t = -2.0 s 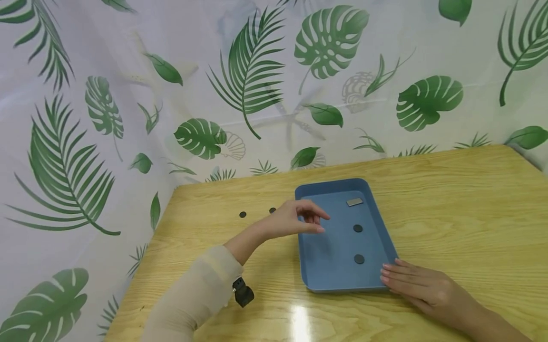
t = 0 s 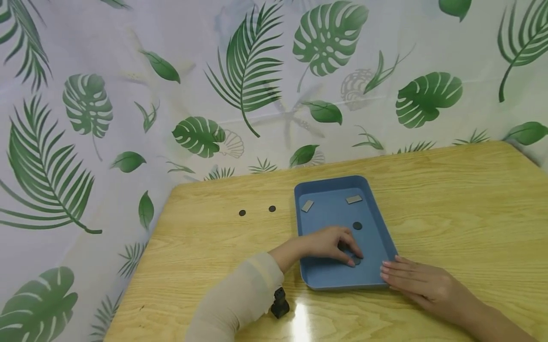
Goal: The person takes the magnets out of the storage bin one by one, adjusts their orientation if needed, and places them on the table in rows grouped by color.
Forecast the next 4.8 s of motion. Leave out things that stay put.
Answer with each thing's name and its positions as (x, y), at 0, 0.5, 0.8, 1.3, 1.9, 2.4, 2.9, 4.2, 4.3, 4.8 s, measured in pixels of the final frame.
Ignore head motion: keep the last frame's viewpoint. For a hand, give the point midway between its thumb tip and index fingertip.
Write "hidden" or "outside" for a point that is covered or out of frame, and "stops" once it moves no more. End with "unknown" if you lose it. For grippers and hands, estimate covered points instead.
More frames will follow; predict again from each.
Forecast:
round black magnet: (357, 260) (356, 262) (358, 258) (338, 236) (299, 223) (279, 218) (272, 219) (274, 231) stops
left hand: (359, 253) (357, 255) (358, 249) (340, 235) (308, 220) (290, 215) (283, 215) (285, 226) stops

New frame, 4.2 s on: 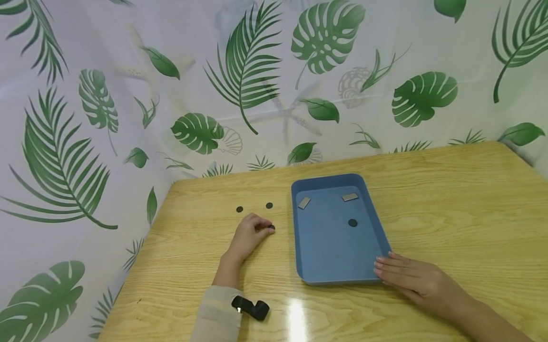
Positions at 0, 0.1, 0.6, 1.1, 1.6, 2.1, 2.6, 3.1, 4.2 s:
left hand: (282, 223) (282, 222) (281, 221) (283, 216) (294, 213) (305, 202) (318, 198) (333, 196) (355, 217)

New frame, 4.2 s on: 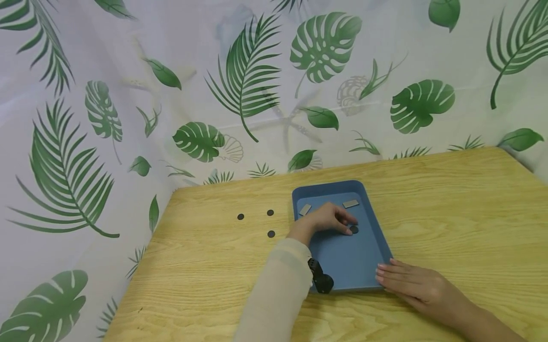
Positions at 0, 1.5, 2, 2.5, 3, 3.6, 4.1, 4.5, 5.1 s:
round black magnet: (355, 229) (353, 232) (351, 232) (342, 229) (329, 219) (314, 221) (288, 225) (264, 215) (244, 223)
left hand: (356, 223) (356, 229) (353, 227) (345, 224) (334, 216) (320, 217) (297, 220) (275, 212) (257, 218)

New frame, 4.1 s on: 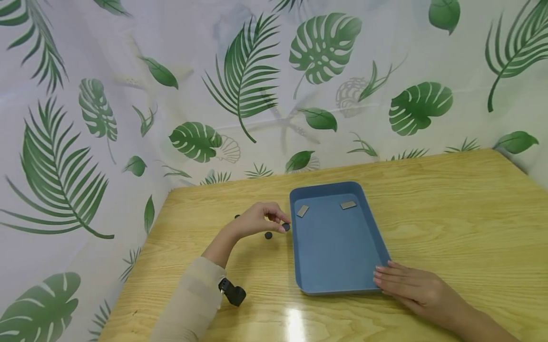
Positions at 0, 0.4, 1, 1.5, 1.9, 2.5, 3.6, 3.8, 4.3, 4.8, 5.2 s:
round black magnet: (286, 227) (262, 217) (242, 225) (237, 231) (237, 237) stops
left hand: (295, 222) (273, 213) (255, 220) (250, 226) (250, 232) (251, 232) (254, 221) (258, 215) (271, 204) (286, 199) (301, 201)

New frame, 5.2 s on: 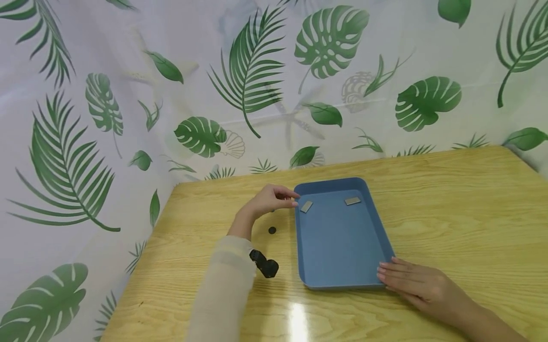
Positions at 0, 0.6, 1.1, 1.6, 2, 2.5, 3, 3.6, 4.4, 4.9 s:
rectangular silver magnet: (307, 206) (307, 206) hidden hidden hidden (319, 223) (317, 218) (320, 212) (315, 213) (312, 204)
left hand: (305, 198) (316, 196) (317, 201) (311, 197) (319, 209) (325, 220) (326, 212) (326, 208) (321, 210) (319, 202)

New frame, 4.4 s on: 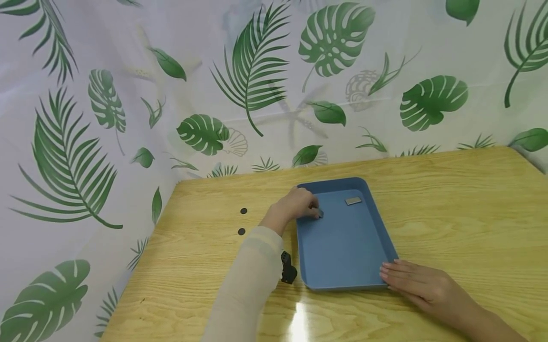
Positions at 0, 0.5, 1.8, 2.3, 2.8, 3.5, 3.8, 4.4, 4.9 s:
rectangular silver magnet: (318, 213) (315, 203) (289, 228) (279, 240) (277, 247) stops
left hand: (324, 209) (322, 201) (298, 225) (288, 235) (287, 241) stops

